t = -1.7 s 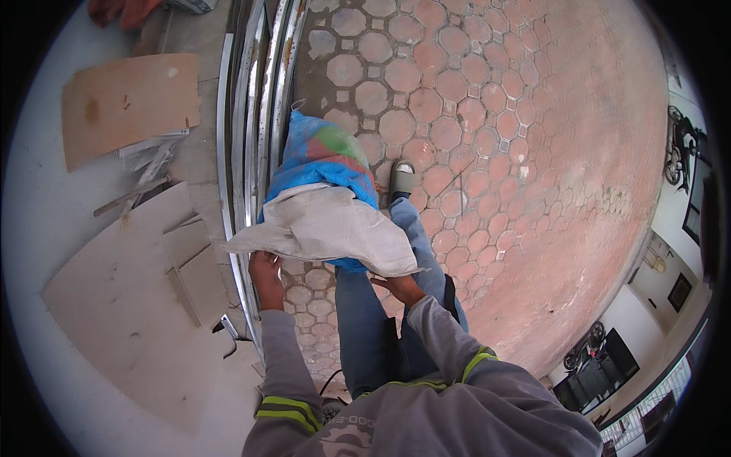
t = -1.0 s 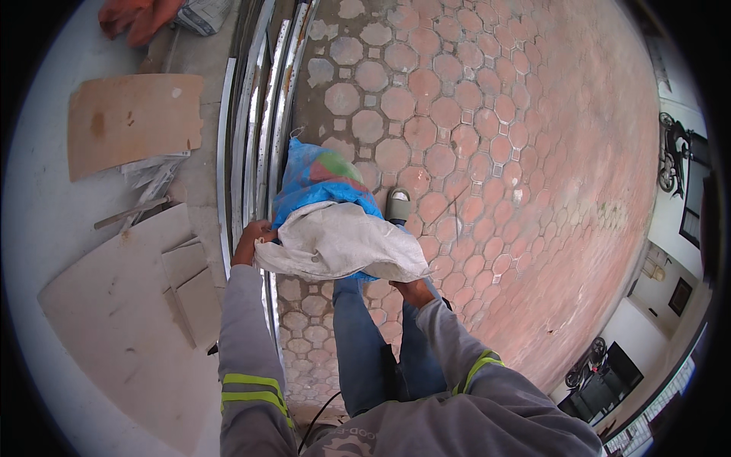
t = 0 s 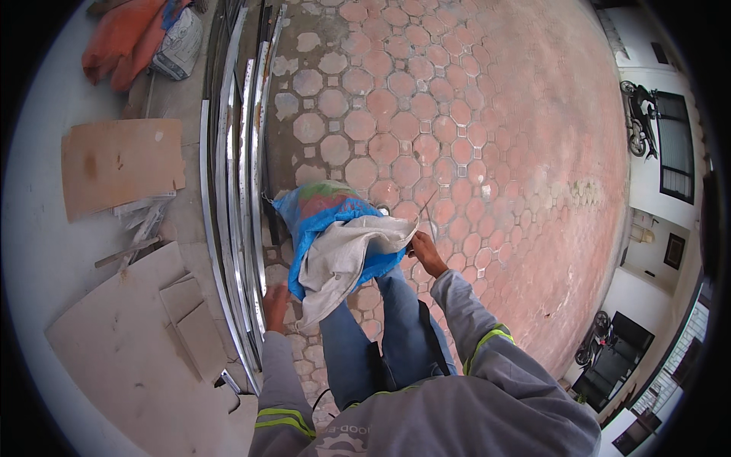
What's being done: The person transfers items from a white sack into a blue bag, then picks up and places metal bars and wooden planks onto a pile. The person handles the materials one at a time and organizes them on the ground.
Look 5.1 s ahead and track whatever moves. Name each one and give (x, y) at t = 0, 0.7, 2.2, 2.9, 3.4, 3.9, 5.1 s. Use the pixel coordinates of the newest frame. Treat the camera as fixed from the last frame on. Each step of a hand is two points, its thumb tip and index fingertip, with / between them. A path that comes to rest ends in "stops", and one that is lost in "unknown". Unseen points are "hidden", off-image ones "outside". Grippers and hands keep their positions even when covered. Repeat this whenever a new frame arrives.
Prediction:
white woven sack: (340, 258) (308, 244) (331, 260) (325, 249) (325, 257) (330, 272) (338, 266)
blue printed bag: (322, 217) (319, 221) (325, 233) (327, 221) (306, 223) stops
left hand: (285, 284)/(287, 286) (293, 267)/(289, 273) (290, 285)/(296, 291) (280, 284)/(292, 286) (296, 304)/(292, 298) (262, 329)/(257, 328) (275, 319)/(268, 313)
right hand: (407, 233)/(402, 243) (356, 215)/(356, 216) (380, 252)/(398, 254) (392, 235)/(407, 232) (389, 209)/(395, 206) (438, 233)/(442, 242) (432, 228)/(433, 243)

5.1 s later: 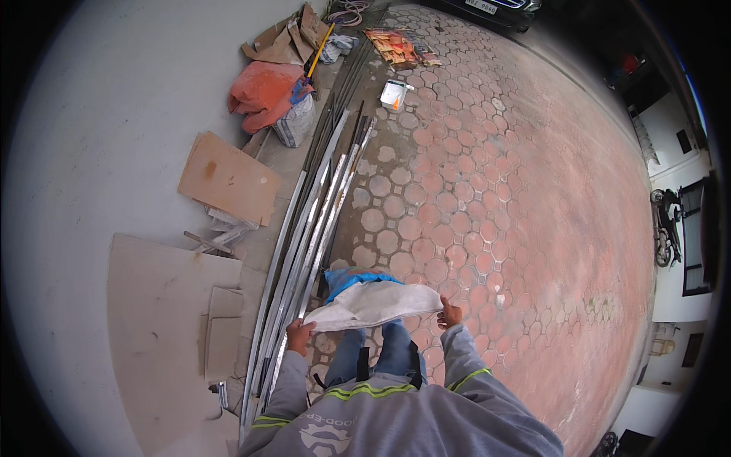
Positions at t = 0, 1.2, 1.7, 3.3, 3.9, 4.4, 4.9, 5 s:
white woven sack: (371, 305) (365, 302) (359, 298) (358, 310) (356, 312) (350, 314) stops
left hand: (315, 324)/(310, 321) (307, 311)/(304, 310) (289, 314)/(286, 317) (301, 323)/(301, 323) (295, 320)/(296, 320) stops
right hand: (441, 297)/(440, 311) (446, 281)/(443, 291) (440, 281)/(439, 295) (439, 290)/(437, 307) (434, 292)/(434, 306) (429, 292)/(426, 306) (426, 299)/(424, 314) (425, 298)/(422, 313)

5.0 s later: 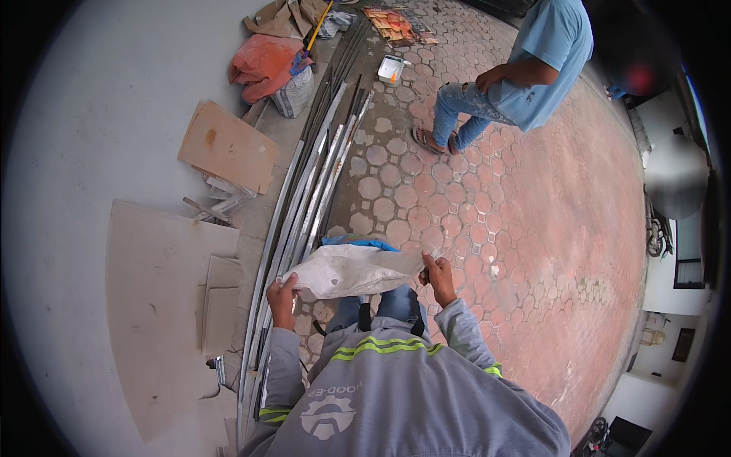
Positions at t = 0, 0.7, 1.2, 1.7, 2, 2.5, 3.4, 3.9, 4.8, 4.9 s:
left hand: (294, 275)/(295, 276) (284, 277)/(284, 279) (291, 274)/(292, 275) (293, 267)/(295, 270) (284, 271)/(286, 273) (282, 273)/(284, 275) (279, 271)/(281, 274) (283, 269)/(286, 272) (290, 266)/(302, 268) (289, 266)/(301, 268)
right hand: (426, 252)/(423, 267) (442, 241)/(441, 261) (444, 242)/(443, 259) (447, 245)/(443, 262) (448, 245)/(443, 264) (440, 239)/(433, 260) (453, 237)/(446, 258) (400, 272)/(412, 256) (422, 258)/(419, 250) (426, 255)/(424, 248)

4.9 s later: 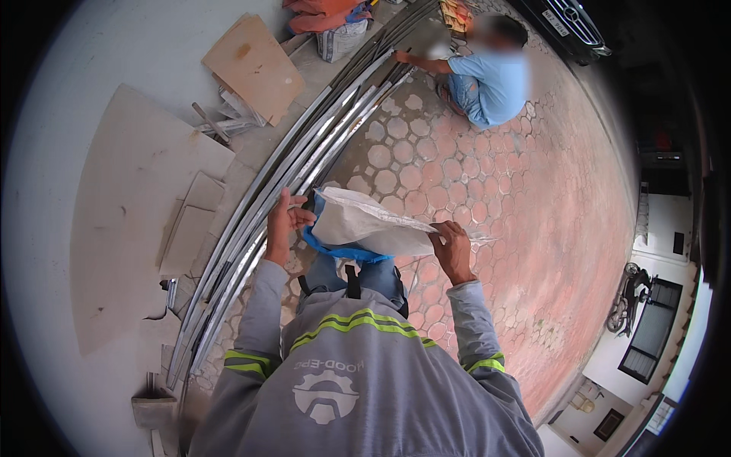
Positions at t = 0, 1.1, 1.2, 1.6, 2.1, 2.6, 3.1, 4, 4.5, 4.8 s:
white woven sack: (368, 225) (403, 214) (393, 215) (423, 205) (443, 187) (441, 162) (396, 155) (372, 200) (361, 222) (365, 225)
blue printed bag: (340, 249) (336, 201) (336, 199) (333, 202) (332, 200) (339, 215) (357, 231) stops
left hand: (290, 200)/(301, 206) (342, 225)/(339, 232) (341, 223)/(338, 231) (334, 233)/(334, 242) (338, 231)/(335, 238) (330, 240)/(317, 238) (330, 177)/(300, 128) (302, 134)/(306, 126) (261, 164)/(264, 157) (258, 179)/(258, 173)
right hand: (433, 236)/(433, 227) (477, 252)/(475, 244) (485, 245)/(481, 235) (513, 207)/(510, 200) (532, 170)/(533, 168) (535, 162)/(537, 174) (478, 184)/(480, 182) (468, 253)/(493, 231) (484, 296)/(478, 263) (469, 313)/(474, 272)

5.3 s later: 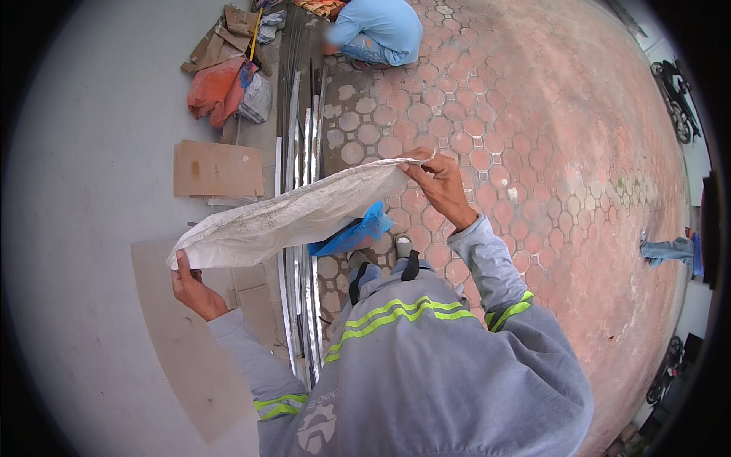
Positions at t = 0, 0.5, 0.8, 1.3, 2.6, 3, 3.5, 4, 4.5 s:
white woven sack: (297, 217) (277, 227) (279, 235) (279, 241) (293, 235) (281, 247) (278, 248) (270, 253) (233, 271)
left hand: (178, 254)/(180, 249) (154, 289)/(160, 283) (175, 290)/(186, 288) (215, 298)/(229, 304) (199, 261)/(208, 272) (209, 281)/(223, 291) (208, 273)/(218, 273) (190, 269)/(202, 280) (140, 276)/(154, 285)
right hand: (403, 170)/(398, 164) (350, 144)/(347, 141) (362, 144)/(357, 143) (378, 160)/(378, 164) (389, 184)/(386, 194) (389, 190)/(383, 197) (386, 199)/(377, 202) (396, 201)/(386, 201) (375, 172)/(371, 179)

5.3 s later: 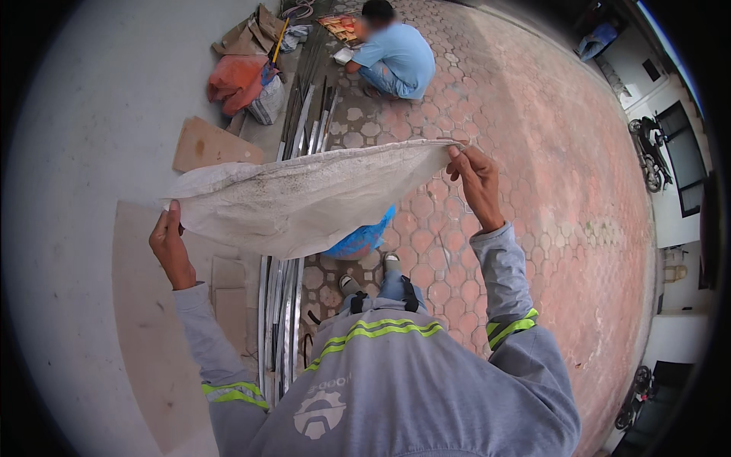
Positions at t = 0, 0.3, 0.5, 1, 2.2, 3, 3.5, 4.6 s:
white woven sack: (306, 200) (302, 204) (297, 207) (278, 200) (293, 349) (380, 364) (377, 322) (305, 392)
left hand: (186, 202)/(188, 224) (179, 215)/(186, 235) (191, 209)/(193, 232) (120, 245)/(126, 239) (301, 357)/(308, 362) (370, 405)/(370, 396) (380, 372)/(380, 369) (349, 397)/(330, 399)
right hand: (448, 150)/(442, 161) (449, 152)/(438, 155) (430, 149)/(424, 148) (411, 142)/(403, 136) (378, 285)/(346, 268) (369, 322)/(361, 316) (414, 273)/(407, 260) (320, 365)/(318, 361)

